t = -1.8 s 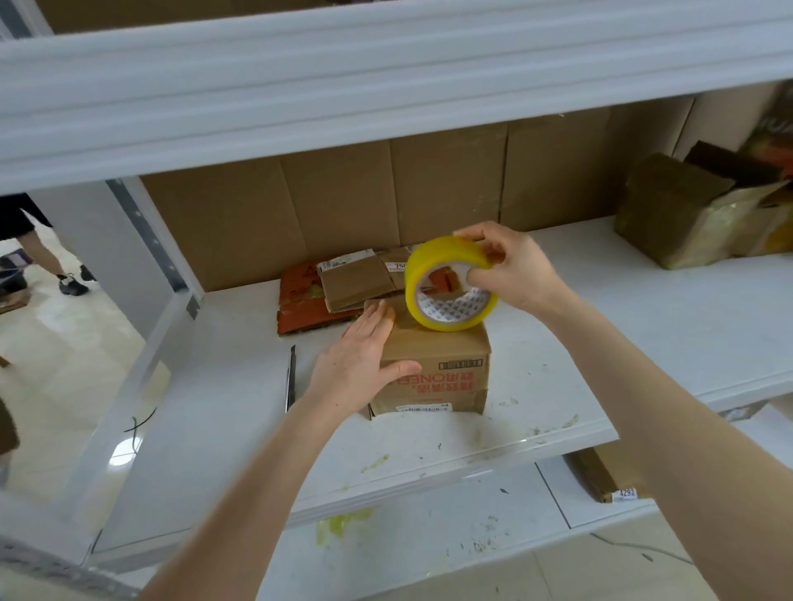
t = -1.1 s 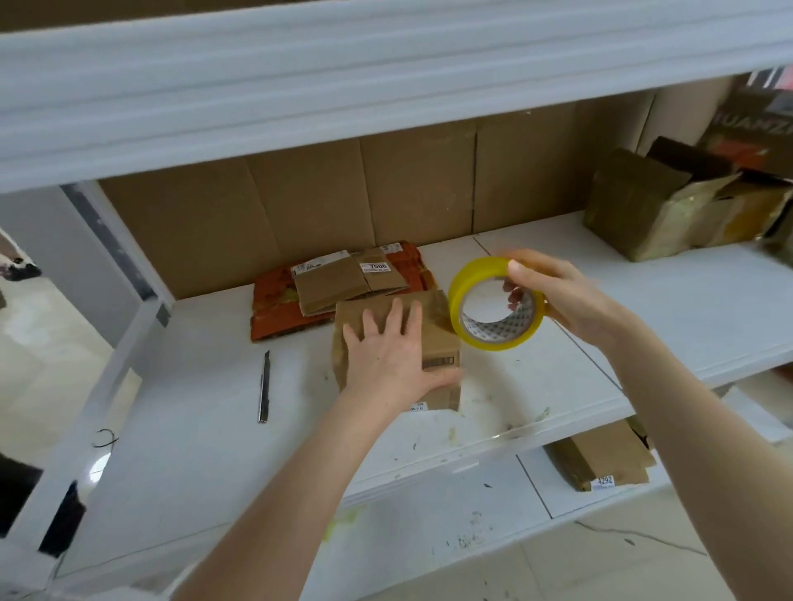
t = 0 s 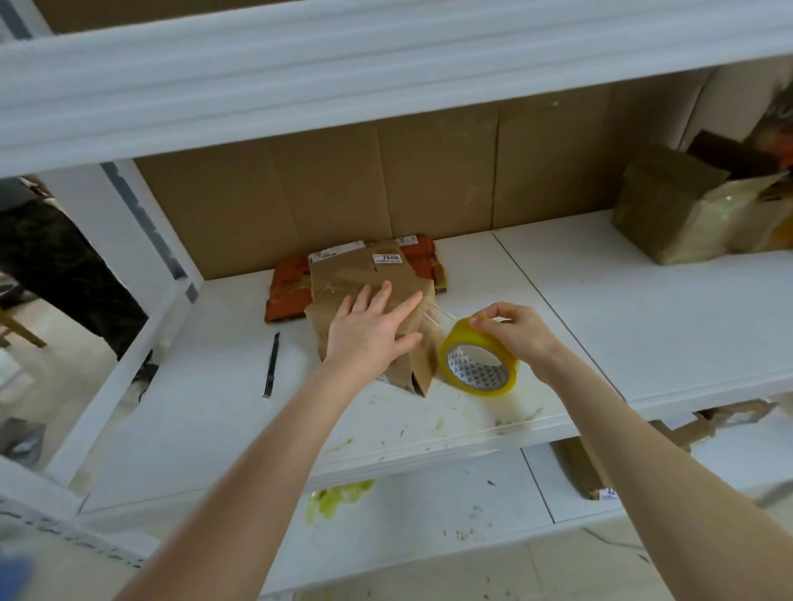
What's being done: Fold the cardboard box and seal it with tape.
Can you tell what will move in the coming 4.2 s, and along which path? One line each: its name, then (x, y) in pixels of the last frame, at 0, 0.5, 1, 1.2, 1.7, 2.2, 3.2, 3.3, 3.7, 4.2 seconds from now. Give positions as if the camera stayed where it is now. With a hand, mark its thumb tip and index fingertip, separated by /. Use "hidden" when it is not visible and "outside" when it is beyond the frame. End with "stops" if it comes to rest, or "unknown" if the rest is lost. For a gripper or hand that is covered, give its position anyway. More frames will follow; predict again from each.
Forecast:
small brown cardboard box: (375, 328) (372, 321) (369, 321) (369, 321) (359, 316) (370, 314) stops
yellow tape roll: (478, 358) (456, 355) (450, 351) (452, 352) (457, 358) (470, 363) (473, 366) (472, 366) (486, 338) (485, 310)
slim metal utility knife: (271, 364) (271, 364) (277, 355) (279, 351) (400, 280) (417, 301) (421, 316) (431, 318) (415, 329) (276, 345)
left hand: (421, 329)/(418, 287) (410, 321)/(410, 285) (287, 357)/(272, 336) (269, 376)/(271, 359) (389, 289)/(383, 293) (404, 306)/(393, 300) (401, 314)/(412, 306) (397, 316)/(409, 312) (398, 333)/(406, 329) (260, 365)/(264, 359)
right hand: (466, 319)/(472, 323) (445, 311)/(451, 310) (443, 304)/(445, 304) (444, 307)/(445, 308) (439, 313)/(449, 312) (449, 324)/(456, 310) (462, 320)/(458, 333) (464, 321)/(455, 331) (480, 294)/(476, 293) (484, 300)/(478, 286)

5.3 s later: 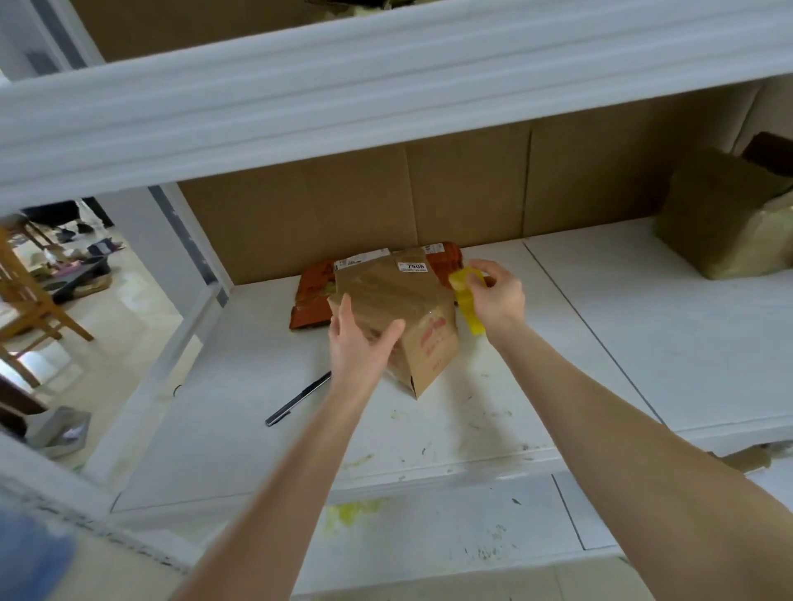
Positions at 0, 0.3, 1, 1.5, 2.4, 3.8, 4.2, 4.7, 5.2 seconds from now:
small brown cardboard box: (399, 328) (420, 334) (442, 338) (453, 349) (439, 332) (439, 332) (439, 332) (447, 322) (447, 320)
yellow tape roll: (468, 301) (489, 340) (539, 366) (547, 373) (532, 402) (513, 339) stops
slim metal utility knife: (299, 398) (299, 398) (299, 398) (299, 398) (299, 398) (299, 398) (299, 398) (299, 398) (312, 386)
left hand: (402, 319)/(349, 292) (429, 336)/(396, 299) (474, 340)/(466, 306) (482, 368)/(475, 311) (476, 320)/(479, 333) (383, 326)/(386, 327) (376, 325)/(372, 303) (407, 309)/(412, 311) (310, 385)/(310, 374)
right hand: (472, 272)/(466, 259) (487, 308)/(481, 297) (534, 310)/(533, 320) (536, 314)/(537, 327) (534, 380)/(526, 386) (504, 324)/(513, 327) (499, 322)/(512, 324) (502, 323)/(506, 328) (503, 323)/(509, 331)

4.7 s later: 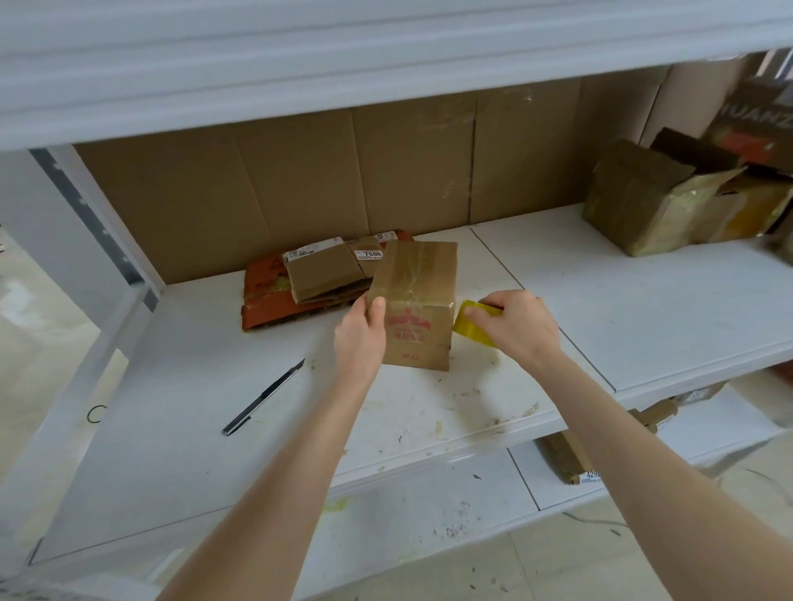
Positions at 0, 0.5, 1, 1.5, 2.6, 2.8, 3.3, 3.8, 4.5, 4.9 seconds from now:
yellow tape roll: (478, 323) (478, 324) (493, 332) (503, 327) (513, 346) (511, 343) (512, 342) (521, 356) stops
slim metal utility knife: (263, 398) (275, 385) (415, 279) (453, 291) (471, 317) (467, 313) (469, 318) (464, 320) (458, 323) (442, 357)
left hand: (374, 296)/(377, 299) (272, 385)/(270, 373) (398, 296)/(401, 276) (423, 300)/(428, 284) (438, 342)/(462, 306) (438, 339)/(461, 309) (438, 339)/(459, 324) (444, 334)/(464, 319) (430, 348)/(444, 328) (430, 372)/(439, 358)
right hand: (469, 304)/(472, 309) (469, 304)/(475, 311) (474, 315)/(476, 314) (488, 303)/(488, 297) (493, 304)/(488, 312) (497, 305)/(487, 312) (501, 303)/(490, 309) (509, 304)/(500, 310) (515, 301)/(511, 305) (516, 303)/(513, 306)

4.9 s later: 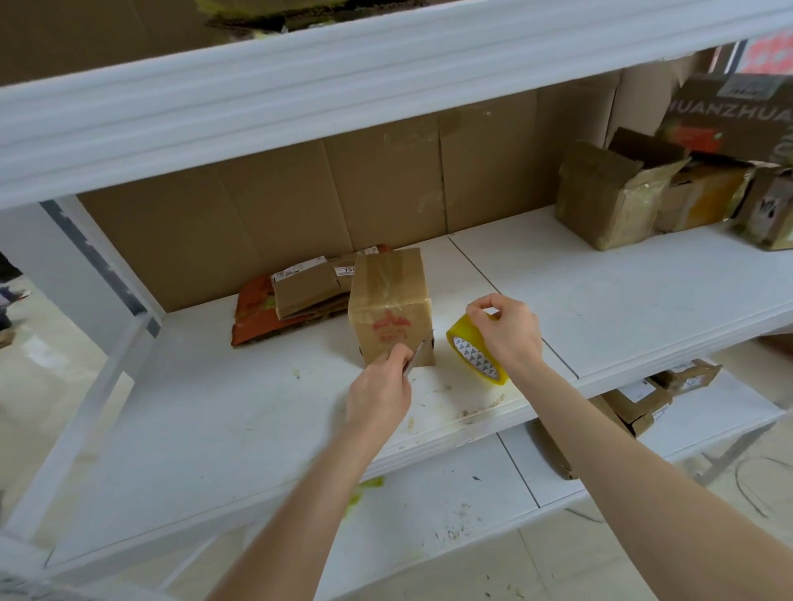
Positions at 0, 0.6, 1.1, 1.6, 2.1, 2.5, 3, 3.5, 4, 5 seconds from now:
small brown cardboard box: (392, 307) (392, 307) (392, 307) (392, 307) (399, 298) (435, 292) stops
yellow tape roll: (477, 349) (445, 358) (408, 372) (449, 328) (491, 320) stops
slim metal utility knife: (413, 358) (293, 371) (276, 384) stops
left hand: (398, 371)/(406, 358) (293, 368)/(283, 347) (406, 335)/(408, 329) (426, 303)/(416, 309) (374, 290)/(375, 274) (436, 296)/(399, 264) (395, 291)/(401, 273) (397, 297)/(400, 275) (397, 288)/(401, 271) (427, 295)/(408, 263)
right hand: (473, 302)/(470, 305) (449, 310)/(444, 314) (414, 342)/(413, 332) (450, 324)/(449, 302) (428, 295)/(434, 304) (435, 296)/(479, 273) (472, 295)/(483, 268) (486, 308)/(480, 283) (490, 310)/(474, 303) (451, 300)/(473, 271)

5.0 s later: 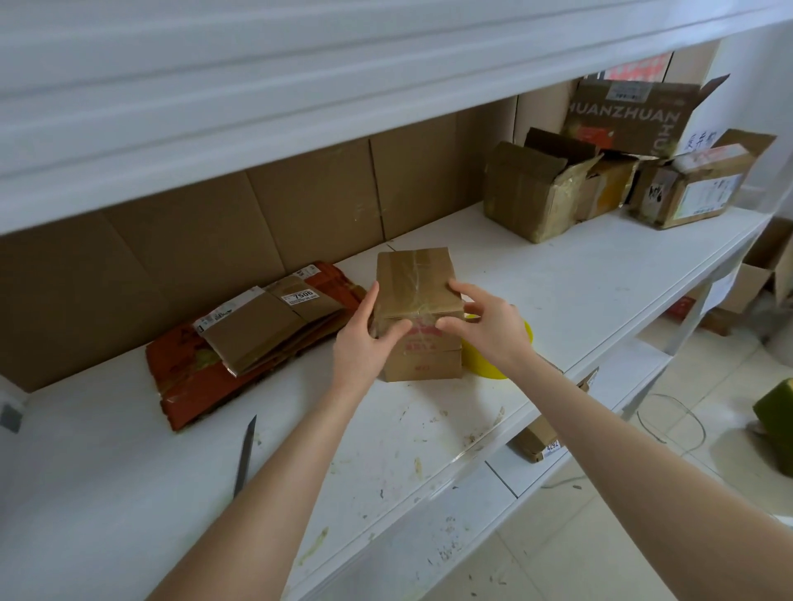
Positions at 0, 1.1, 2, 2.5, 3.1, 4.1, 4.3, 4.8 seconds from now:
small brown cardboard box: (418, 313) (414, 328) (405, 329) (398, 331) (400, 338) stops
yellow tape roll: (496, 347) (496, 347) (496, 347) (513, 328) (485, 271) (506, 303) (512, 302) (496, 386)
left hand: (407, 316)/(374, 282) (382, 350)/(408, 301) (411, 334)/(391, 290) (399, 336)/(407, 296) (448, 255)/(443, 245) (403, 270)/(408, 276) (378, 276)/(386, 282) (359, 308)/(361, 314)
right hand: (434, 318)/(447, 282) (478, 276)/(478, 275) (418, 326)/(420, 288) (501, 338)/(487, 325) (458, 265)/(456, 237) (470, 296)/(487, 297) (464, 293)/(492, 292) (490, 363)/(480, 364)

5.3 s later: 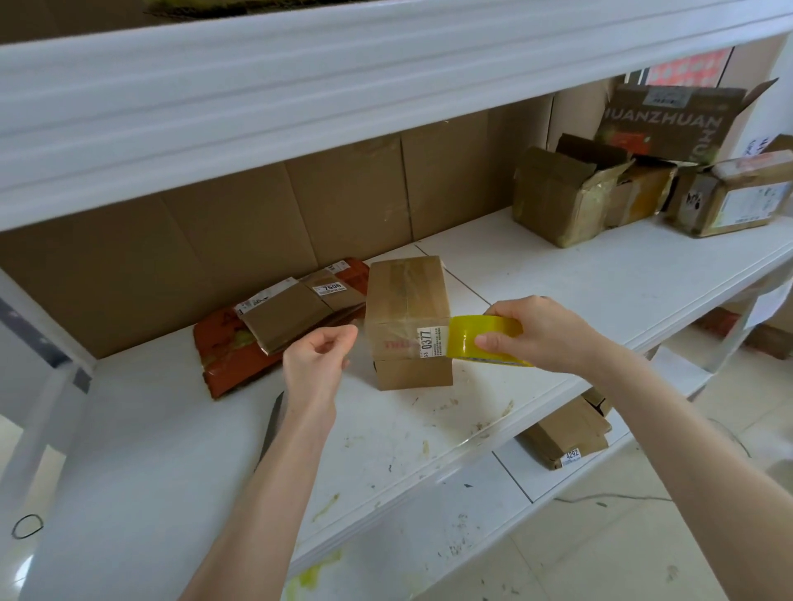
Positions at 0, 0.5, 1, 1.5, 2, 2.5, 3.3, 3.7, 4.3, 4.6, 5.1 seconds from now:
yellow tape roll: (488, 340) (492, 319) (474, 318) (463, 329) (489, 348) (485, 344) (493, 349) (496, 349) (497, 331) (514, 339) (520, 357)
slim metal utility knife: (271, 427) (271, 427) (271, 427) (271, 427) (271, 427) (271, 427) (328, 369) (476, 304) (473, 304) (478, 305) (510, 338)
left hand: (347, 325)/(350, 329) (340, 319)/(338, 319) (362, 315)/(367, 316) (349, 308)/(362, 286) (396, 326)/(410, 300) (394, 325)/(402, 291) (303, 380)/(306, 376) (441, 310)/(431, 312) (436, 324)/(430, 319) (442, 321)/(436, 324) (450, 352)/(460, 323)
right hand: (474, 331)/(481, 322) (477, 308)/(487, 299) (460, 306)/(472, 303) (442, 316)/(459, 313) (478, 320)/(479, 322) (466, 316)/(463, 309) (457, 314)/(465, 309) (458, 321)/(461, 312) (480, 317)/(483, 301) (494, 320)/(492, 316) (493, 314)/(488, 322)

